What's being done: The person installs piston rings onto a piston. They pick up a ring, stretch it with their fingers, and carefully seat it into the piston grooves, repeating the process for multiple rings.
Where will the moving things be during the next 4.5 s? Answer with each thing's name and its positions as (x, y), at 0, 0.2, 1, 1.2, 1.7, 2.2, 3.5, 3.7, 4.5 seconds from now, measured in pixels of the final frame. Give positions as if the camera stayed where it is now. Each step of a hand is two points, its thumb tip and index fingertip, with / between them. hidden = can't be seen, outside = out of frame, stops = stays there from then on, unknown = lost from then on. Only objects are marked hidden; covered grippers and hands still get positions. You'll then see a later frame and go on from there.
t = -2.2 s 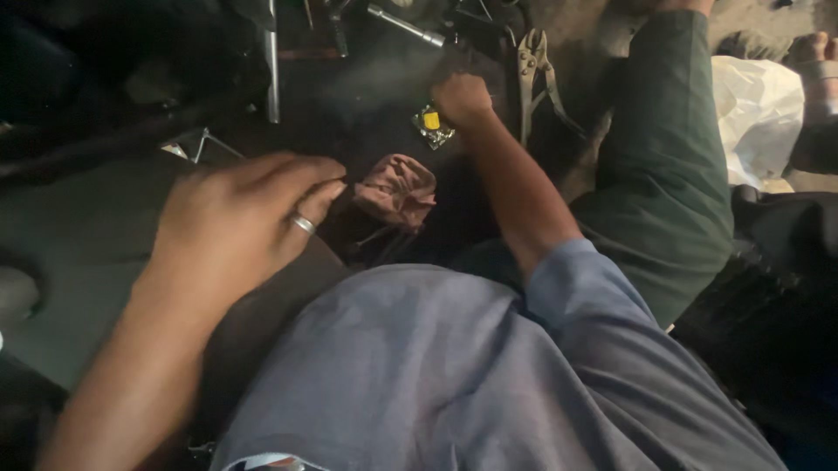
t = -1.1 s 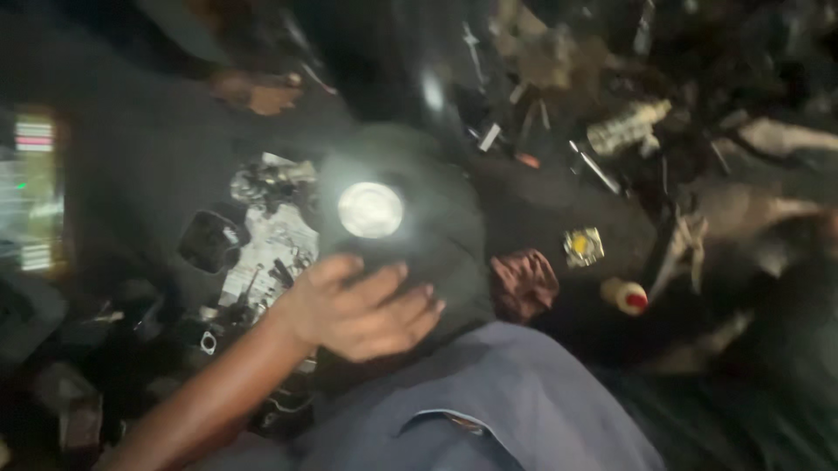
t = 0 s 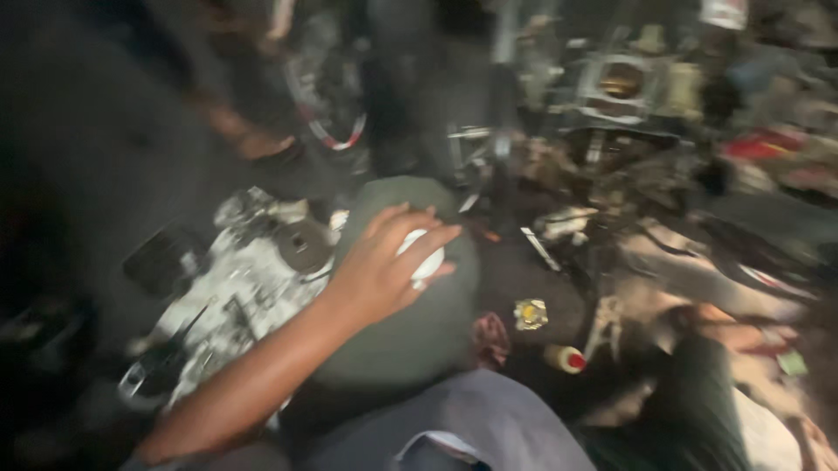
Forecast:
silver piston: (420, 254) (525, 330) (582, 280) (585, 294) (572, 287) (576, 291) (662, 277) (640, 292) (643, 297)
green-handled screwdriver: hidden hidden (609, 385) (591, 339) (577, 330) (578, 331) (739, 375) (716, 377) (725, 374)
left hand: (446, 274)/(452, 230) (522, 333)/(575, 300) (574, 297)/(595, 269) (564, 301)/(604, 280) (554, 295)/(586, 272) (558, 299)/(590, 278) (650, 308)/(682, 265) (646, 321)/(652, 299) (657, 308)/(646, 302)
right hand: (674, 403)/(693, 393) (622, 387)/(637, 376) (565, 353)/(565, 349) (547, 318)/(549, 314) (533, 308)/(533, 307) (537, 306)/(540, 305) (699, 344)/(717, 339) (673, 341)/(697, 335) (685, 336)/(707, 324)

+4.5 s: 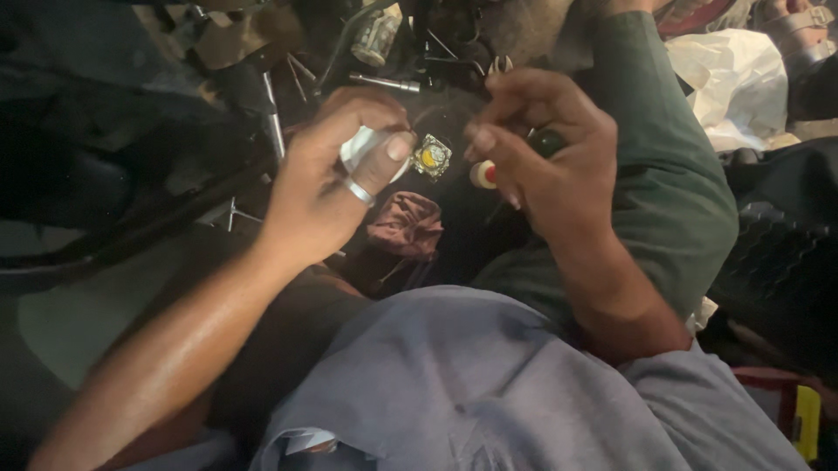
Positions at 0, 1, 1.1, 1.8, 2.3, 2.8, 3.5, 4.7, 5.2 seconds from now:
silver piston: (373, 152) (131, 71) (74, 64) outside (88, 83) outside outside (49, 96) outside
wavy oil expander ring: (449, 123) outside outside outside outside (86, 52) (68, 85) outside outside
left hand: (409, 142)/(404, 133) (312, 98)/(219, 29) (272, 78)/(170, 16) (181, 53)/(135, 54) (245, 109)/(213, 51) (31, 151)/outside (3, 198)/outside (192, 170)/outside (78, 247)/outside
right hand: (477, 134)/(494, 90) (394, 15)/(395, 6) (350, 29)/(347, 20) (298, 12)/outside (260, 108)/(245, 85) (214, 42)/(216, 18) (187, 16)/(183, 4) outside/(403, 17) (379, 11)/(400, 25)

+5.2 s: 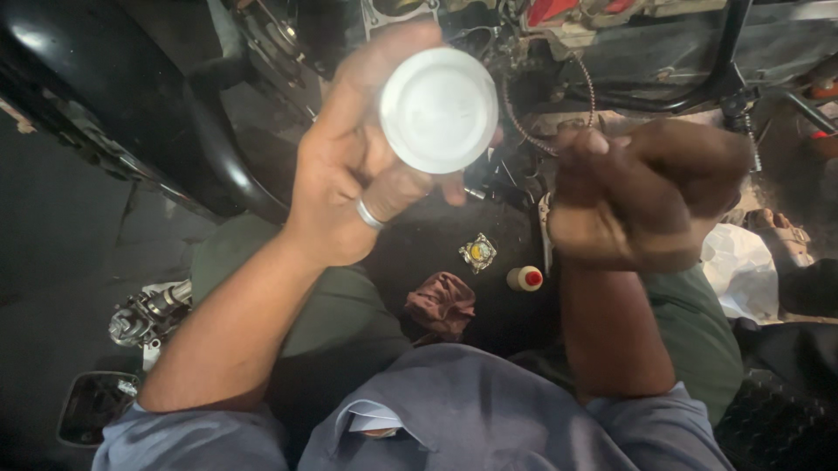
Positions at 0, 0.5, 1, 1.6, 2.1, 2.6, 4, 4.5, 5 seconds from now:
silver piston: (439, 110) (455, 88) (446, 82) (442, 82) (444, 84) (444, 82) (456, 102) (454, 103) (444, 111)
wavy oil expander ring: (549, 97) (481, 93) (465, 76) (452, 80) (449, 89) (446, 88) (455, 107) (453, 105) (445, 113)
green-handled screwdriver: hidden hidden hidden hidden hidden hidden (599, 142) (593, 148) (582, 152)
left hand: (421, 186)/(409, 44) (404, 121)/(420, 29) (429, 129)/(418, 30) (413, 124)/(405, 21) (410, 130)/(404, 22) (408, 101)/(419, 30) (456, 160)/(431, 50) (451, 149)/(438, 60) (418, 134)/(443, 72)
right hand: (568, 134)/(592, 140) (508, 164)/(519, 158) (500, 143)/(496, 131) (512, 97)/(512, 84) (510, 88)/(510, 77) (493, 100)/(509, 89) (469, 135)/(464, 121) (495, 131)/(474, 120) (473, 149)/(471, 141)

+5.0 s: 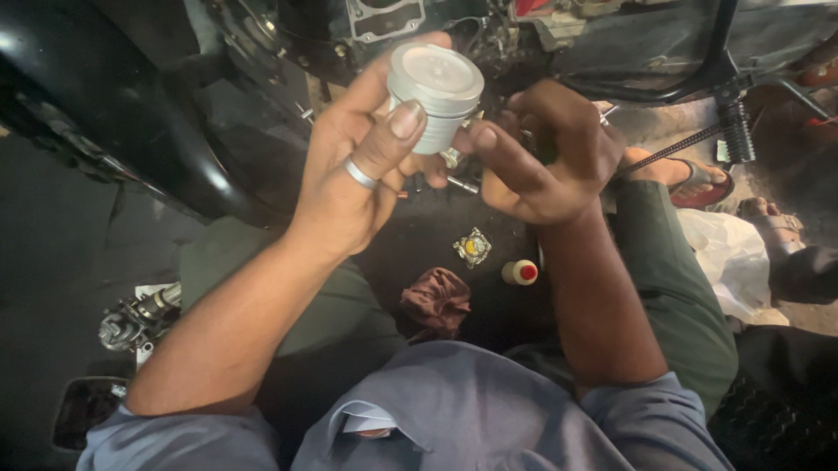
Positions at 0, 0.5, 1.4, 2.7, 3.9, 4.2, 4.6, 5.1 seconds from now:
silver piston: (433, 93) (417, 122) (399, 177) (409, 178) (414, 178) (414, 179) (418, 177) (424, 170)
green-handled screwdriver: (576, 132) (542, 208) (525, 246) (522, 247) (521, 242) (513, 243) (514, 242) hidden
left hand: (407, 116)/(432, 54) (405, 125)/(419, 114) (430, 213)/(415, 165) (439, 222)/(421, 166) (441, 219)/(425, 161) (441, 217)/(425, 164) (443, 215)/(426, 154) (458, 207)/(437, 128)
right hand: (465, 133)/(462, 123) (533, 147)/(556, 116) (486, 235)/(483, 234) (474, 245)/(479, 242) (474, 239)/(474, 236) (469, 246)/(470, 237) (465, 238)/(467, 231) (467, 231)/(470, 231)

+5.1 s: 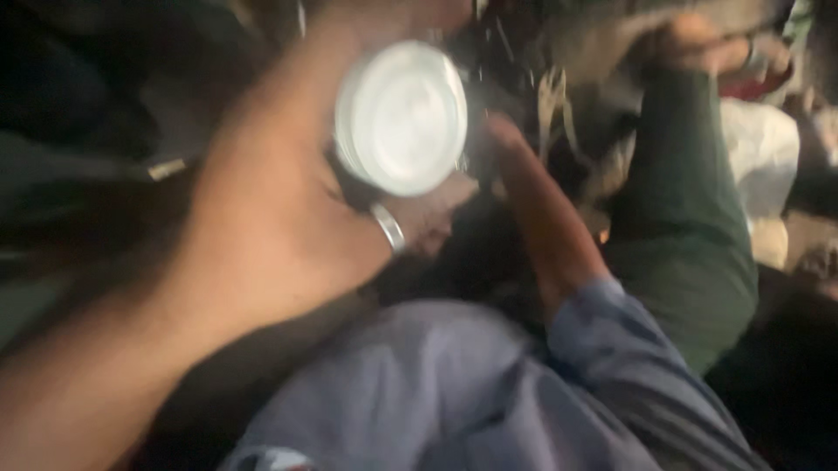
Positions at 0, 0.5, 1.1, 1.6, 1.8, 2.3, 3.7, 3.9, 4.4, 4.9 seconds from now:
silver piston: (401, 119) (404, 106) (404, 107) (398, 82) (405, 75) (405, 160) (415, 138) (401, 105) (394, 76) (400, 87)
thin dark piston ring: hidden hidden hidden hidden hidden hidden (552, 197) (527, 167) (463, 179) hidden
green-handled screwdriver: hidden hidden (528, 141) hidden hidden hidden (808, 185) (777, 186) (639, 193) (591, 173)
left hand: (463, 186)/(430, 25) (463, 169)/outside (456, 184)/outside (447, 160)/outside (464, 132)/outside unknown
right hand: (454, 127)/(458, 127) (442, 102)/(445, 102) (460, 127)/(461, 123) (469, 140)/(464, 129) (495, 112)/(494, 105) (726, 189)/(671, 166) (595, 180)/(625, 201) (554, 175)/(559, 209) (466, 214)/(446, 210) (392, 185)/(461, 196)

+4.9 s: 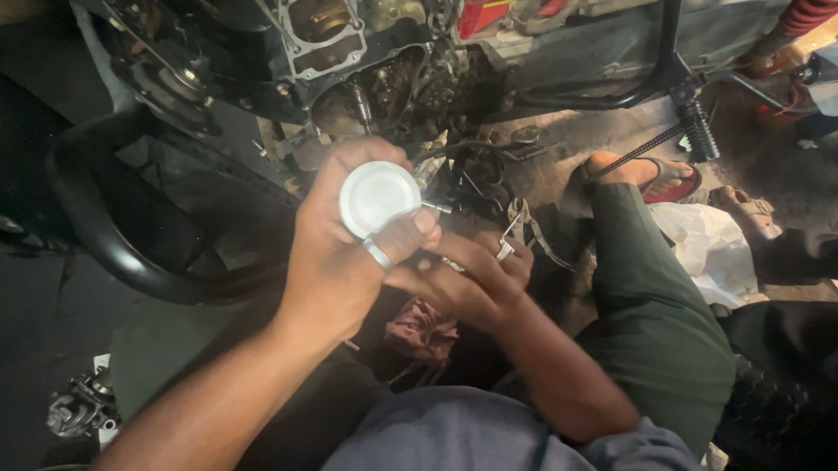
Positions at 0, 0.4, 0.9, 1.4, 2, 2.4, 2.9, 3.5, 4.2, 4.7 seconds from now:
silver piston: (380, 200) (382, 199) (393, 173) (422, 194) (438, 189) (455, 198) stops
thin dark piston ring: hidden hidden hidden (491, 187) (492, 190) (481, 190) (485, 186) (480, 184) (466, 189) (462, 190)
green-handled screwdriver: (501, 238) (517, 240) (535, 243) (577, 216) (580, 218) (582, 220) (585, 222) (582, 222) (554, 255) (562, 261)
left hand: (426, 218)/(400, 164) (430, 217)/(399, 163) (427, 209)/(382, 137) (453, 248)/(425, 143) (437, 233)/(438, 132) (462, 258)/(449, 150) (438, 225)/(445, 141) (439, 225)/(445, 147) (434, 229)/(427, 147) (438, 229)/(421, 164)
right hand: (386, 264)/(427, 261) (398, 261)/(412, 249) (486, 204)/(483, 207) (546, 172)/(556, 171) (498, 232)/(512, 235) (485, 241)/(502, 231) (462, 261)/(484, 223) (465, 263)/(485, 226) (505, 200)/(509, 200) (498, 209)/(510, 205)

